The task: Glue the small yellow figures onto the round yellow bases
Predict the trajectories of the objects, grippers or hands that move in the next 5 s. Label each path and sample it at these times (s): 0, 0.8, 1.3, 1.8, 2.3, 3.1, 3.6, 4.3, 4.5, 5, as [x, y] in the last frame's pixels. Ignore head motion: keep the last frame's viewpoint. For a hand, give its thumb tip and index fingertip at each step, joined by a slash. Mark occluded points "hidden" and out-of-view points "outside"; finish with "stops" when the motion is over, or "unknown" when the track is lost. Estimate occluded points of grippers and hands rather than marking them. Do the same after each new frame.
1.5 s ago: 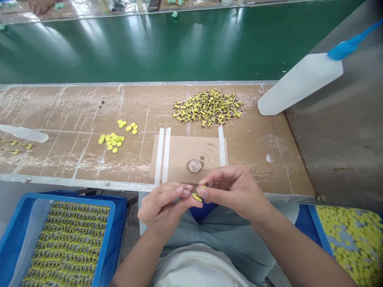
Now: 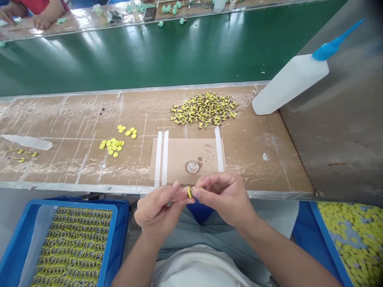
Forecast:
round yellow base: [189, 192] [189, 186] [187, 189] [187, 186] [194, 198] [195, 206] [200, 209] [205, 204] [206, 203] [199, 207]
small yellow and black figure: [194, 190] [195, 183] [194, 187] [193, 183] [195, 188] [194, 195] [199, 199] [205, 194] [205, 193] [200, 197]
left hand: [189, 197]/[177, 185] [187, 192]/[169, 175] [188, 194]/[161, 171] [189, 193]/[162, 170] [196, 200]/[174, 176] [194, 209]/[153, 174] [198, 215]/[163, 182] [202, 209]/[171, 176] [202, 206]/[173, 174] [200, 210]/[165, 163]
right hand: [191, 198]/[198, 190] [191, 193]/[197, 182] [188, 196]/[195, 187] [191, 191]/[194, 181] [191, 196]/[192, 183] [203, 196]/[203, 186] [208, 217]/[208, 213] [216, 204]/[214, 209] [216, 203]/[214, 207] [203, 212]/[210, 195]

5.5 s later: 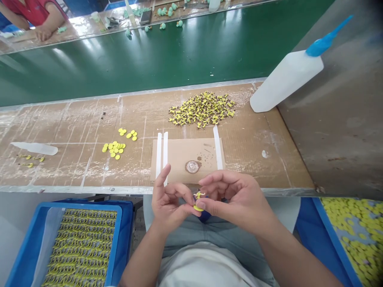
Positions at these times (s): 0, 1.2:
round yellow base: [198, 208] [185, 199]
small yellow and black figure: [199, 197] [191, 192]
left hand: [198, 210]/[166, 167] [189, 204]/[163, 186]
right hand: [195, 211]/[199, 187] [185, 195]/[196, 187]

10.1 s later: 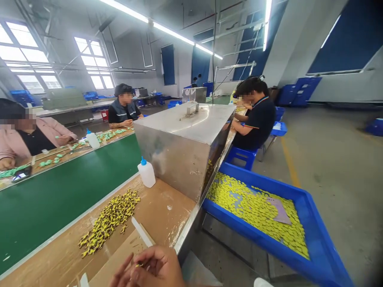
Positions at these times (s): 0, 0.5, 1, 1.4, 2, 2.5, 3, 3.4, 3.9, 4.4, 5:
round yellow base: hidden hidden hidden outside [93, 263] [90, 268] [88, 271] [86, 273] [86, 273] [86, 273] outside
small yellow and black figure: [138, 265] [142, 273] [143, 263] [144, 255] [127, 269] [122, 281] [119, 285] [121, 284] [122, 279] [121, 280] [132, 264]
right hand: [130, 281]/[131, 264] outside/[137, 271] outside/[131, 284] [145, 252]/[147, 245] [134, 267]/[130, 263] [129, 278]/[125, 277] [126, 283]/[118, 284] [128, 280]/[120, 282] [131, 275]/[120, 277] [131, 276]/[118, 280] [133, 260]/[134, 254]

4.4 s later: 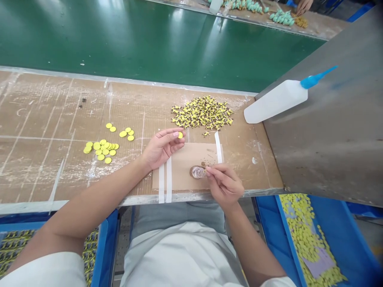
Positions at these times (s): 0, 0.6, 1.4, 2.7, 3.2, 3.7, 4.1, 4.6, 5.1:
round yellow base: [180, 135] [185, 151] [217, 200] [214, 205] [215, 208] [216, 206] [215, 205] [219, 210] [220, 243]
small yellow and black figure: [204, 168] [222, 170] [233, 199] [224, 208] [224, 210] [224, 208] [224, 207] [226, 212] [225, 234]
left hand: [179, 135]/[182, 130] [185, 152]/[184, 142] [218, 202]/[214, 188] [214, 208]/[211, 193] [217, 211]/[213, 197] [217, 209]/[215, 197] [217, 208]/[215, 197] [222, 213]/[217, 202] [228, 263]/[206, 227]
right hand: [209, 172]/[208, 168] [227, 169]/[228, 165] [239, 200]/[247, 194] [227, 208]/[243, 215] [227, 211]/[241, 216] [227, 205]/[236, 204] [225, 206]/[234, 207] [227, 208]/[235, 206] [227, 238]/[232, 229]

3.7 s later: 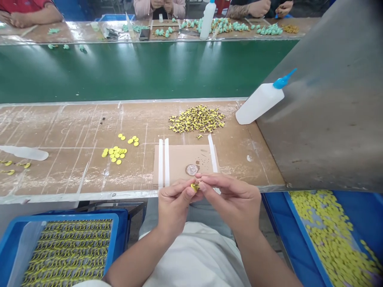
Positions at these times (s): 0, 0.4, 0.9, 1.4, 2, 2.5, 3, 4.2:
round yellow base: [193, 187] [193, 186] [196, 189] [191, 209] [193, 207] [188, 212] [183, 194] [179, 195]
small yellow and black figure: [197, 187] [197, 185] [199, 189] [195, 202] [196, 201] [190, 207] [188, 191] [184, 194]
left hand: [193, 188]/[193, 180] [194, 188]/[194, 181] [197, 190]/[196, 185] [193, 219]/[184, 200] [198, 217]/[185, 199] [188, 216]/[178, 204] [186, 200]/[173, 193] [182, 199]/[175, 197]
right hand: [202, 186]/[204, 181] [200, 186]/[202, 183] [201, 188]/[204, 183] [196, 205]/[200, 199] [199, 200]/[202, 196] [192, 205]/[195, 201] [191, 190]/[194, 188] [185, 191]/[190, 190]

